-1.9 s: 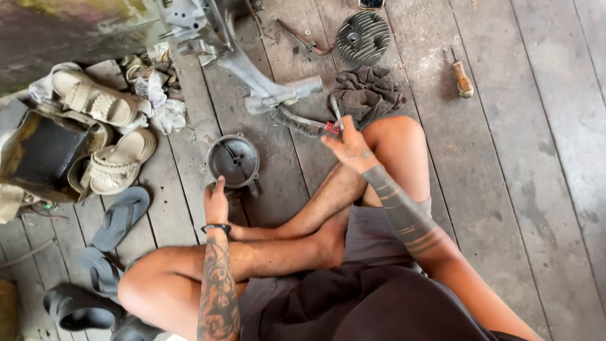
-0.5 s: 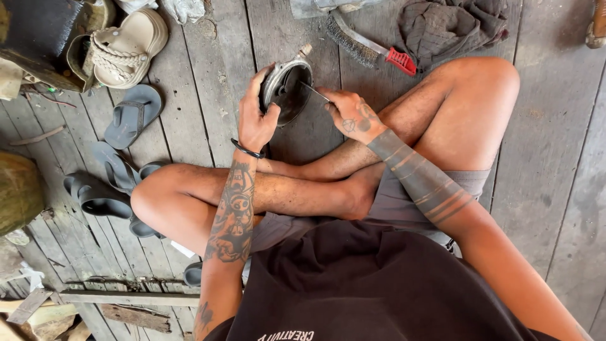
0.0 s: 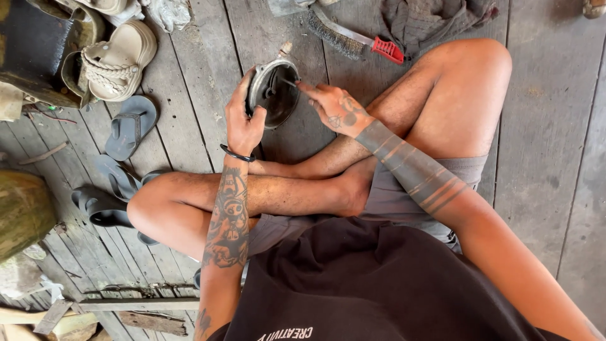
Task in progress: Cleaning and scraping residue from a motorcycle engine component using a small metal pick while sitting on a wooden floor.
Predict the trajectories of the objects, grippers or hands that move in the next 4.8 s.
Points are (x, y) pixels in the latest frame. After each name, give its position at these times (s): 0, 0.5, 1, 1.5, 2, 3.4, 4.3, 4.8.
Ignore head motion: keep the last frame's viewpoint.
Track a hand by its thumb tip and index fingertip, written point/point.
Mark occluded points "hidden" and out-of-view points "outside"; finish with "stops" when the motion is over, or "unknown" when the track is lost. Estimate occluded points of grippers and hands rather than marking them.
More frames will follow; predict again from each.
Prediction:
thin metal pick: (293, 84) (291, 97) (294, 91) (291, 95) stops
left hand: (257, 107)/(252, 69) (247, 101)/(245, 73) stops
right hand: (311, 100)/(298, 85) (307, 107)/(294, 98) (313, 103)/(297, 91) (310, 106)/(297, 96) stops

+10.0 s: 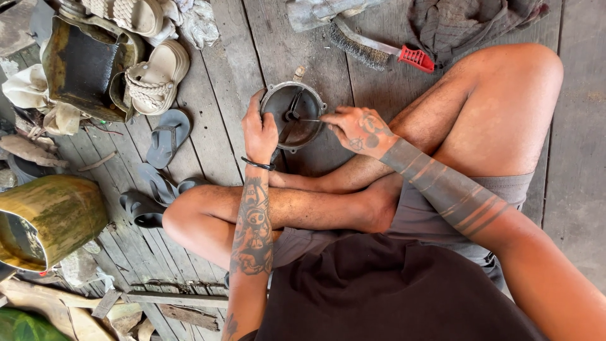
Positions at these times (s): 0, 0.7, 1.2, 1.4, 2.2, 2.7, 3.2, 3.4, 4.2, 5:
thin metal pick: (315, 120) (316, 118) (319, 111) (320, 106) (313, 116) (315, 106) (315, 108) (314, 112) (318, 105) (313, 116)
right hand: (332, 125)/(324, 122) (331, 125)/(326, 123) (333, 120)/(325, 115) (335, 118)/(326, 110) (327, 123)/(318, 117) (327, 115)/(321, 110) (325, 118)/(320, 111) (325, 120)/(318, 113) (332, 117)/(324, 108) (327, 121)/(320, 117)

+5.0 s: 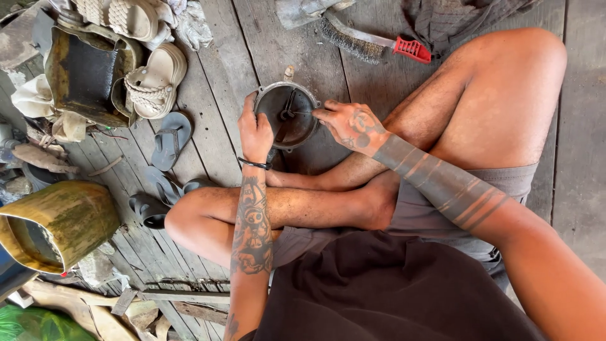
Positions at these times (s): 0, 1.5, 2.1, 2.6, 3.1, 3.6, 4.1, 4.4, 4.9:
thin metal pick: (308, 114) (310, 106) (315, 100) (315, 106) (314, 106) (313, 111) (310, 116) (313, 111) (314, 109)
right hand: (323, 119)/(315, 115) (324, 116)/(315, 111) (328, 110)/(323, 104) (329, 117)/(323, 112) (329, 117)/(322, 111) (327, 119)/(317, 115) (324, 123)/(318, 120) (327, 118)/(318, 115) (326, 117)/(321, 115)

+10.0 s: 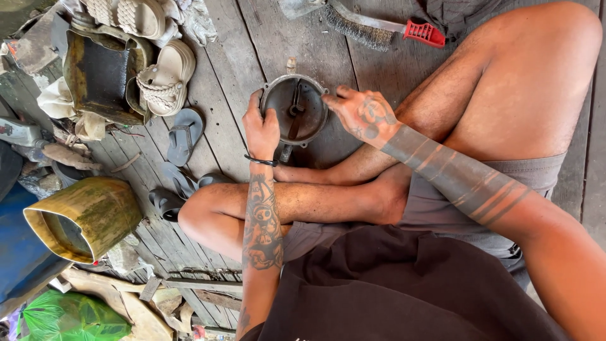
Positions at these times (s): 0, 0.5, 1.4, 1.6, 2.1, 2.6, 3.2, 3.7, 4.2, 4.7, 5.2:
round metal engine cover: (294, 109) (295, 110) (292, 115) (292, 116) (289, 118) (291, 117) (294, 117) (292, 114) (262, 105) (265, 112) (271, 108)
thin metal pick: (319, 96) (320, 99) (318, 113) (316, 115) (315, 113) (321, 110) (321, 133) (329, 105) (337, 75) (325, 109) (307, 97)
left hand: (267, 112)/(267, 93) (266, 113)/(267, 92) (264, 116)/(265, 93) (265, 115)/(266, 93) (262, 114)/(258, 95) (266, 111)/(264, 94) (269, 107)/(268, 91) (265, 106)/(265, 91) (253, 109)/(230, 91) (265, 110)/(254, 83) (269, 107)/(258, 72)
right hand: (332, 105)/(324, 102) (333, 107)/(330, 107) (332, 115)/(331, 117) (329, 117)/(333, 120) (324, 122)/(320, 116) (329, 117)/(336, 114) (329, 135)/(330, 131) (336, 128)/(334, 121) (352, 81)/(351, 74) (346, 113)/(340, 105) (313, 93)/(320, 93)

